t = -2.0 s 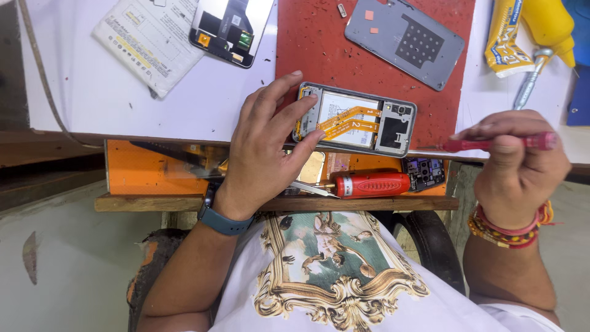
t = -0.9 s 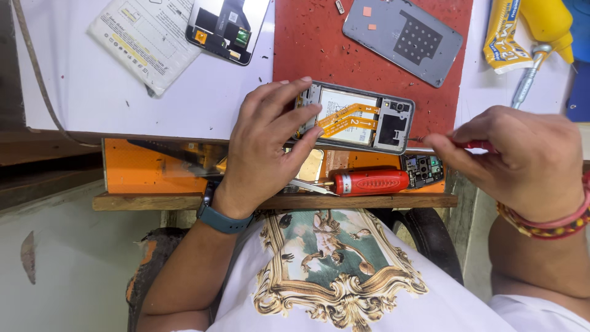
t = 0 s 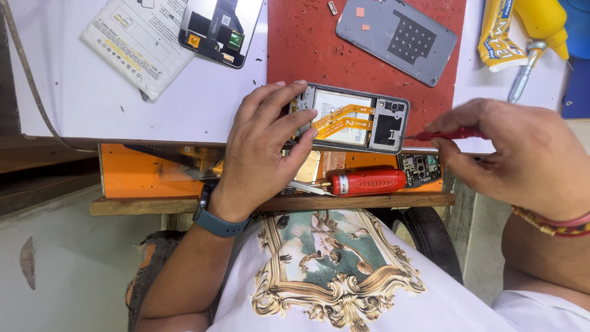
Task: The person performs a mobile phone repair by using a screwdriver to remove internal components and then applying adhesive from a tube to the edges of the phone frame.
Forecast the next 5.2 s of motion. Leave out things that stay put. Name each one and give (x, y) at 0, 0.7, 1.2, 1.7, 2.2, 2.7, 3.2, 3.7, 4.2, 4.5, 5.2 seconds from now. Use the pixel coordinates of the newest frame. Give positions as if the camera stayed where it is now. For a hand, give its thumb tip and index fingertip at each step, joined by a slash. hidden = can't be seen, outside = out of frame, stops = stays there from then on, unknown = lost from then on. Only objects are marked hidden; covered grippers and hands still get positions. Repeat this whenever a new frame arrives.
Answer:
red precision screwdriver: (464, 134) (466, 138) (463, 141) (487, 101) (424, 84) (431, 82) (425, 95) (397, 95) (398, 95) (437, 84) (419, 91)
left hand: (310, 133)/(312, 114) (311, 132)/(313, 113) (312, 134)/(312, 115) (311, 134)/(311, 115) (315, 149)/(305, 91) (316, 149)/(307, 91) (316, 149)/(308, 98) (316, 149)/(307, 101) (316, 149)/(308, 104) stops
right hand: (438, 148)/(450, 128) (442, 154)/(455, 135) (433, 152)/(442, 135) (468, 111)/(506, 72) (411, 91)/(412, 79) (418, 89)/(425, 81) (410, 102)/(416, 92) (380, 102)/(381, 89) (383, 104)/(380, 90) (418, 70)/(422, 71) (409, 81)/(424, 81)

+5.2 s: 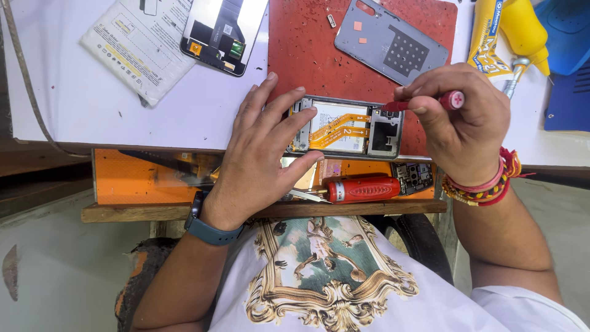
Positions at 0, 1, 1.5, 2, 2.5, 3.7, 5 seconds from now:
red precision screwdriver: (419, 104) (417, 112) (422, 112) (422, 117) (436, 159) (352, 188) (288, 136)
red-handled soldering iron: (361, 189) (361, 189) (361, 189) (361, 189) (361, 189) hidden (378, 180)
left hand: (320, 158)/(314, 114) (318, 163)/(316, 115) (317, 162)/(315, 115) (318, 163)/(316, 115) (318, 159)/(317, 112) (342, 217)/(352, 178) (307, 138)/(302, 110)
right hand: (411, 95)/(424, 94) (408, 112)/(420, 100) (412, 113)/(425, 101) (415, 123)/(426, 108) (419, 157)/(418, 153) (334, 205)/(350, 141) (315, 213)/(300, 184)

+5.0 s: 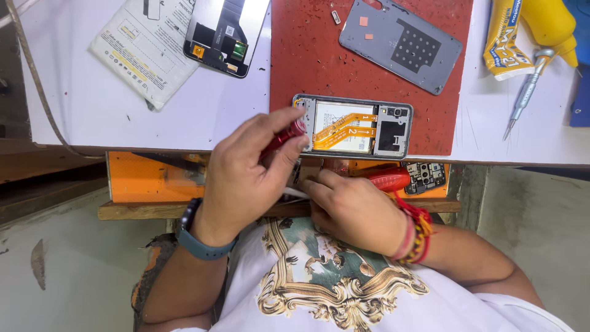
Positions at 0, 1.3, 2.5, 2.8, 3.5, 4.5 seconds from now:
red precision screwdriver: (284, 136) (271, 121) (270, 123) (271, 123) (270, 122) (333, 154)
long metal tweezers: (295, 192) (449, 139) (447, 138) (462, 132) (472, 123) (472, 34)
red-handled soldering iron: (383, 180) (349, 167) stops
left hand: (304, 138)/(298, 110) (293, 120)/(291, 92) (293, 122)/(292, 94) (295, 122)/(292, 94) (294, 123)/(291, 95) (339, 166)/(355, 123)
right hand: (317, 212)/(301, 183) (409, 123)/(423, 121) (405, 122)/(421, 118) (420, 119)/(433, 116) (423, 115)/(439, 109) (395, 188)/(398, 165)

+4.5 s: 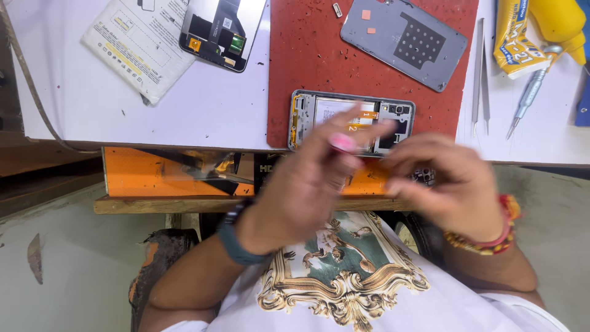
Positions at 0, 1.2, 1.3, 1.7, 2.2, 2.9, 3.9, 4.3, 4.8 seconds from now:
red precision screwdriver: (339, 149) (448, 69) (448, 68) (443, 74) (447, 80) (439, 83) (443, 87) (442, 84) (493, 67)
left hand: (346, 162)/(361, 118) (332, 162)/(321, 106) (333, 162)/(321, 106) (332, 162)/(320, 106) (330, 161)/(318, 105) stops
right hand: (399, 184)/(403, 161) (428, 79)/(451, 52) (427, 79)/(449, 50) (422, 84)/(438, 62) (423, 83)/(447, 75) (412, 93)/(435, 73) (416, 99)/(439, 76) (418, 101)/(428, 55) (472, 69)/(502, 30)

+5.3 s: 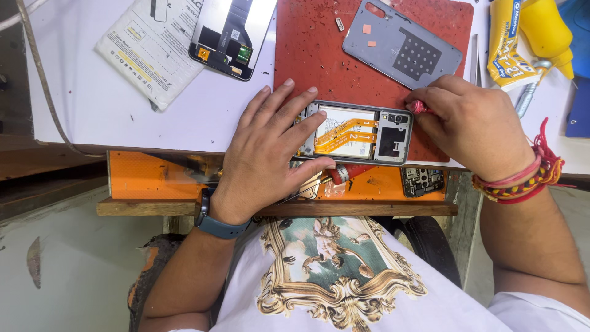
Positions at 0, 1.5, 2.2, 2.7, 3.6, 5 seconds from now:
red precision screwdriver: (418, 108) (390, 178) (435, 166) (430, 169) (425, 160) (427, 159)
right hand: (417, 112)/(412, 102) (390, 174)/(380, 160) (430, 170)/(445, 162) (421, 170)/(429, 156) (407, 165)/(421, 156) (407, 170)/(420, 147)

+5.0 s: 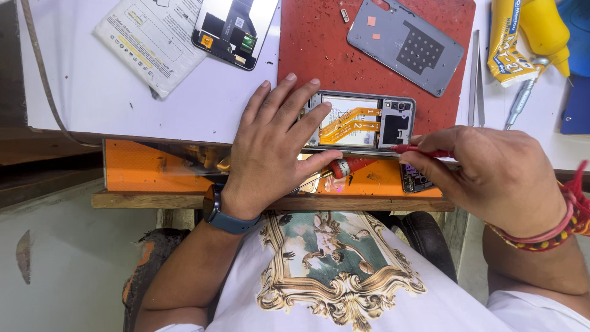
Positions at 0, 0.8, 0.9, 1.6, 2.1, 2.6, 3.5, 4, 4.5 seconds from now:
red precision screwdriver: (433, 152) (433, 69) (393, 63) (386, 75) (444, 147) (434, 156) (387, 159) (350, 153) (351, 165)
opened phone with orange flex cables: (356, 124) (355, 123) (356, 122) (356, 122) (357, 121) (359, 122) (378, 125) (374, 125) (374, 127)
left hand: (339, 158)/(326, 107) (338, 158)/(325, 106) (338, 158)/(324, 107) (339, 155)/(326, 106) (339, 156)/(326, 106) (339, 157)/(327, 105) (343, 169)/(320, 108) stops
right hand: (412, 164)/(426, 140) (429, 74)/(421, 46) (389, 69)/(383, 53) (375, 78)/(386, 74) (425, 142)/(433, 142) (416, 150)/(424, 146) (371, 152)/(378, 141) (345, 152)/(340, 136) (351, 164)/(339, 144)

